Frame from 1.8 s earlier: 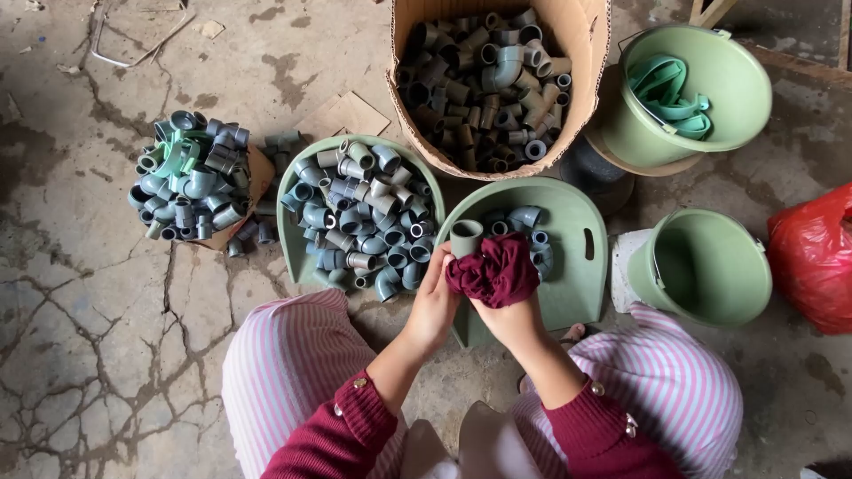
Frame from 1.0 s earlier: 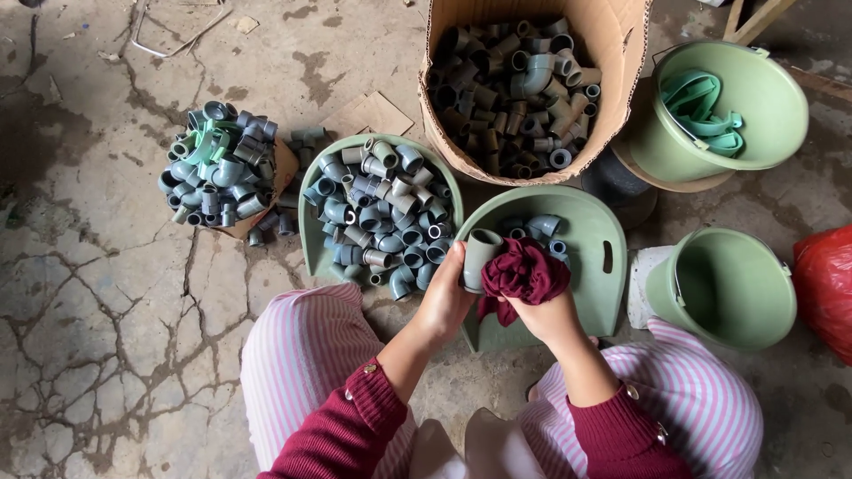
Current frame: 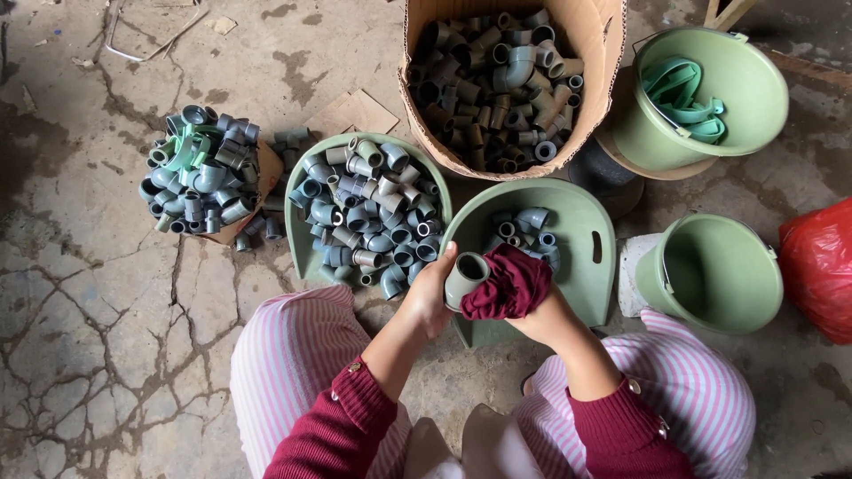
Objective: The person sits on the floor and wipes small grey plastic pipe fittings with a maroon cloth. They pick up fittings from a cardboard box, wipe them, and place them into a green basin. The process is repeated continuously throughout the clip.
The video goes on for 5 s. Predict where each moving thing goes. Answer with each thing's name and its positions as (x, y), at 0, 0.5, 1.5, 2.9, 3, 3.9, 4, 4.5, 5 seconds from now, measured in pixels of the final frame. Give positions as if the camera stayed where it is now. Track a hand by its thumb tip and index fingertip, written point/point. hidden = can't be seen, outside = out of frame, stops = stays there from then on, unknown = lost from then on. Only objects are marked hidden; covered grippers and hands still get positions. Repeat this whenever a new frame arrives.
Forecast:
maroon cloth: (510, 283) (515, 279) (521, 285) (668, 175) (669, 170) (604, 151) (601, 153) (593, 191) (607, 213)
grey-green pipe fitting: (466, 281) (473, 273) (465, 278) (496, 233) stops
small olive pipe fitting: hidden hidden hidden hidden hidden hidden hidden (448, 144) (541, 208)
left hand: (461, 235)/(477, 260) (469, 234)/(480, 263) (456, 237)/(468, 266) (508, 216)/(488, 211) (497, 209)/(497, 202) (493, 127)/(490, 120) (485, 137)/(489, 138) (459, 157)/(460, 162) (548, 208)/(555, 204)
right hand: (499, 277)/(508, 266) (503, 281)/(498, 279) (493, 286)/(499, 263) (638, 175)/(643, 156) (642, 168)/(644, 152) (574, 138)/(581, 136) (571, 142)/(578, 137) (553, 202)/(559, 181) (585, 216)/(593, 180)

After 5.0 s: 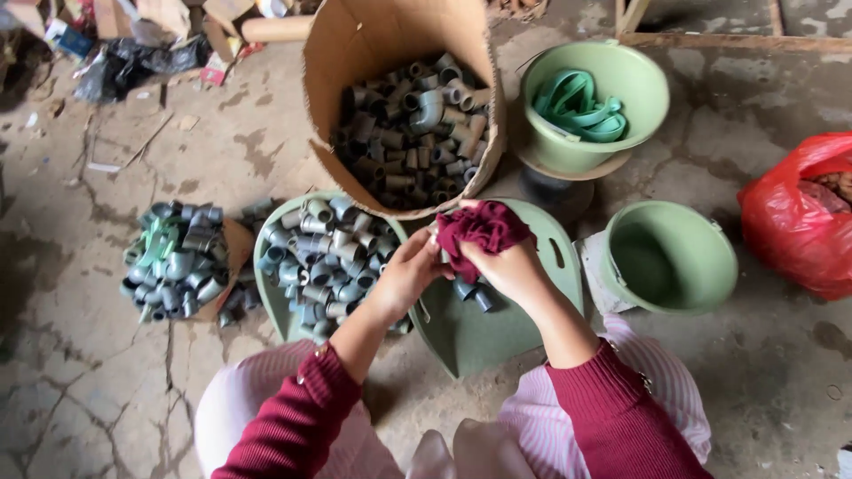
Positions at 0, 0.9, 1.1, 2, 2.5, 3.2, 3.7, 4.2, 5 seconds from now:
maroon cloth: (479, 233) (431, 307) (439, 292) (444, 297) (461, 288) (429, 312) (426, 301) stops
small olive pipe fitting: (438, 237) (420, 291) (411, 286) (409, 290) (402, 295) (408, 303) (400, 299) (403, 295) (403, 291)
left hand: (441, 237)/(453, 231) (414, 286)/(421, 289) (403, 292)/(417, 284) (386, 280)/(405, 291) (398, 282)/(399, 290) (382, 288)/(399, 290) (380, 284)/(393, 296) (386, 284)/(394, 296) (389, 283)/(395, 293)
right hand: (459, 240)/(460, 205) (395, 310)/(413, 277) (405, 304)/(421, 266) (420, 290)/(446, 266) (416, 285)/(449, 267) (426, 275)/(404, 301) (404, 272)/(408, 279) (402, 274)/(408, 281) (409, 278)/(413, 284)

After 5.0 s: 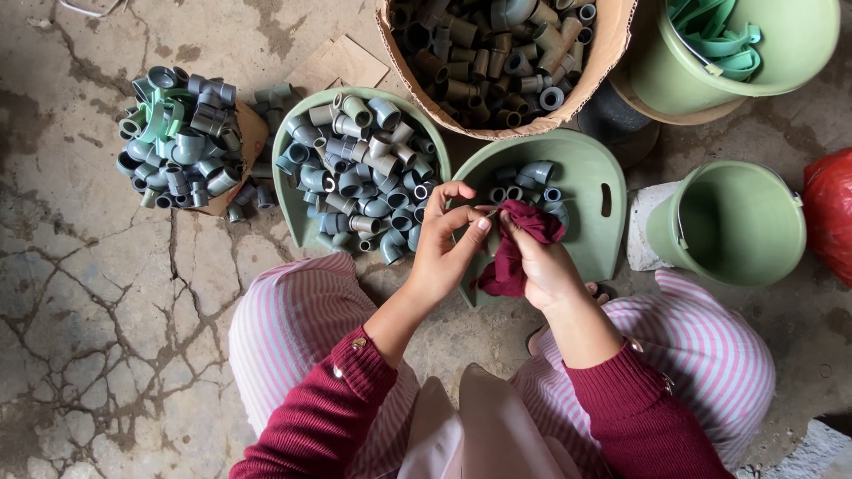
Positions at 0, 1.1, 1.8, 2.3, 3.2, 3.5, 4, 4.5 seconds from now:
maroon cloth: (519, 245) (542, 224) (534, 221) (531, 246) (623, 148) (633, 140) (637, 133) (601, 162)
small olive pipe fitting: (494, 232) (495, 207) (485, 213) (485, 244) (478, 226) (500, 184) (556, 152) (556, 152)
left hand: (485, 221)/(486, 233) (478, 215)/(494, 205) (488, 208)/(485, 236) (479, 218)/(472, 257) (479, 226)/(479, 236) (503, 194)/(480, 192) (527, 114)/(533, 123) (473, 92)/(471, 88)
right hand: (501, 216)/(502, 224) (500, 219)/(506, 199) (501, 236)/(501, 182) (502, 236)/(497, 198) (590, 153)/(601, 144) (604, 143)/(612, 123) (589, 144)/(605, 144) (574, 157)/(559, 149)

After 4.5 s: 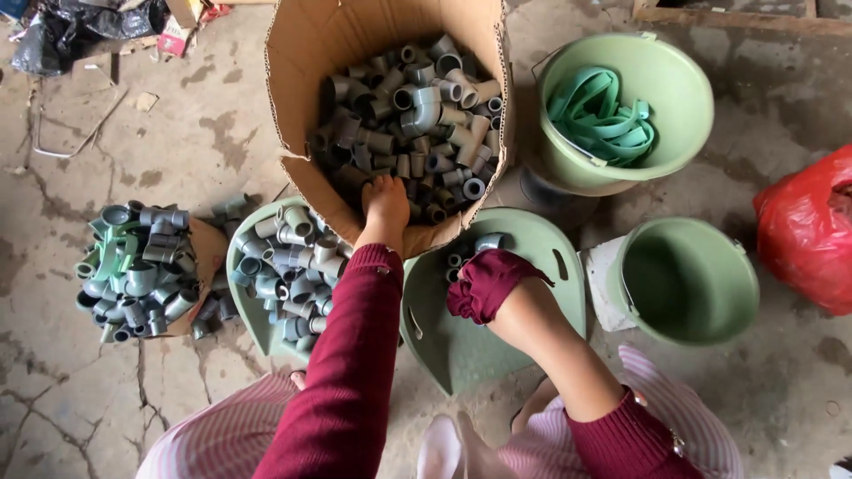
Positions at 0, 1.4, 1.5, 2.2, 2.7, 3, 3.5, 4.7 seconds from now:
maroon cloth: (491, 283) (384, 378) (367, 412) (399, 391) (420, 347) (433, 351) (417, 363) (411, 354)
long green-grey pipe fitting: hidden hidden hidden (379, 355) (378, 328) (392, 334) (368, 390) (376, 370)
left hand: (396, 197)/(396, 191) (358, 329)/(365, 335) (355, 342)/(361, 349) (339, 353)/(351, 333) (338, 336)/(364, 312) (363, 341)/(367, 301) (349, 339)/(356, 366) (371, 346)/(373, 374)
right hand: (461, 285)/(452, 272) (365, 368)/(349, 349) (341, 416)/(336, 388) (365, 376)/(382, 364) (405, 323)/(412, 322) (394, 334)/(402, 328) (381, 355)/(396, 341) (391, 328)/(391, 322)

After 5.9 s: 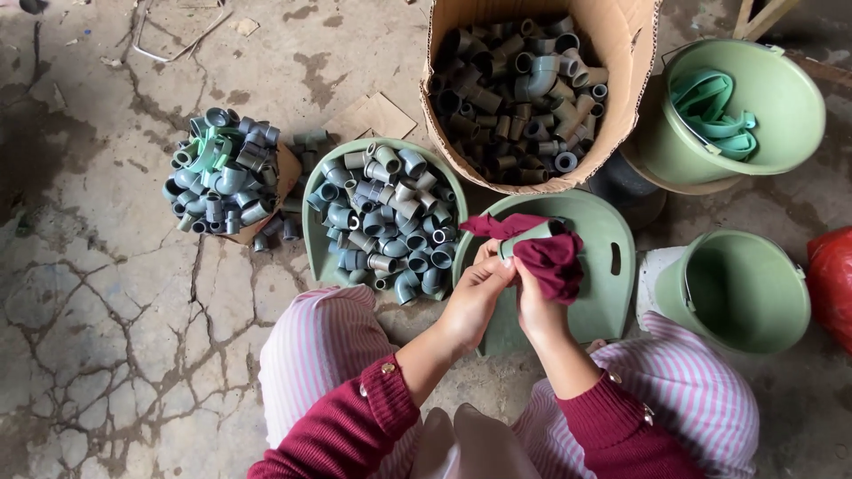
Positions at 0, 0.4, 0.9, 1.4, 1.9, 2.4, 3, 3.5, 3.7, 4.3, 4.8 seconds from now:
maroon cloth: (543, 257) (568, 247) (548, 276) (539, 297) (539, 270) (553, 260) (530, 293) (554, 278) (534, 307) (527, 284) (569, 263)
long green-grey pipe fitting: (528, 239) (525, 245) (502, 260) (523, 248) (510, 257) (514, 257) (490, 269) (512, 252) (499, 271) (507, 253) (530, 246)
left hand: (511, 262)/(521, 275) (514, 261)/(494, 255) (486, 239)/(482, 263) (500, 250)/(493, 250) (509, 267)/(501, 273) (524, 273)/(498, 232) (477, 233)/(474, 278) (509, 257)/(505, 238) (481, 235)/(491, 251) (484, 242)/(498, 276) (523, 264)/(528, 279)
right hand: (508, 256)/(520, 253) (567, 223)/(544, 221) (512, 269)/(522, 263) (529, 267)/(527, 270) (536, 258)/(541, 254) (512, 234)/(521, 231) (506, 248)/(525, 253) (510, 251)/(531, 254) (501, 271)/(524, 271) (481, 269)/(505, 266) (565, 221)/(520, 271)

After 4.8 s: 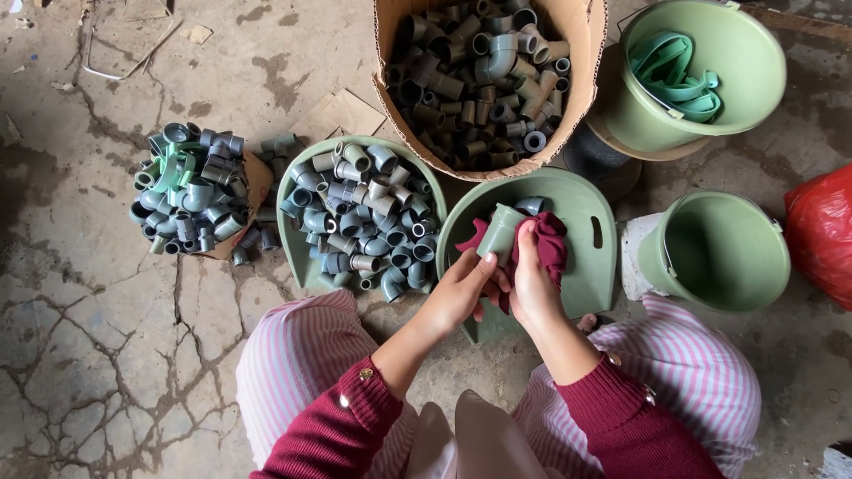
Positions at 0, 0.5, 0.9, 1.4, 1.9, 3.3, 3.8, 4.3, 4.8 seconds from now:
maroon cloth: (539, 247) (530, 233) (525, 288) (640, 224) (648, 182) (588, 163) (493, 251) (523, 298) (514, 284)
long green-grey pipe fitting: (501, 233) (499, 242) (473, 274) (500, 273) (513, 211) (535, 181) hidden hidden hidden
small blue-grey pipe fitting: hidden hidden hidden hidden hidden (496, 113) (495, 195) (494, 309) (473, 266)
left hand: (494, 253)/(503, 266) (468, 243)/(487, 284) (476, 245)/(475, 283) (486, 245)/(477, 278) (523, 217)/(516, 232) (506, 117)/(502, 123) (447, 244)/(459, 245) (503, 325)/(493, 304) (470, 259)/(475, 263)
right hand: (531, 205)/(491, 259) (521, 235)/(495, 263) (510, 249)/(490, 271) (670, 208)/(644, 227) (663, 193)/(646, 207) (574, 190)/(579, 184) (466, 268)/(478, 249) (498, 275)/(507, 271) (492, 261)/(509, 253)

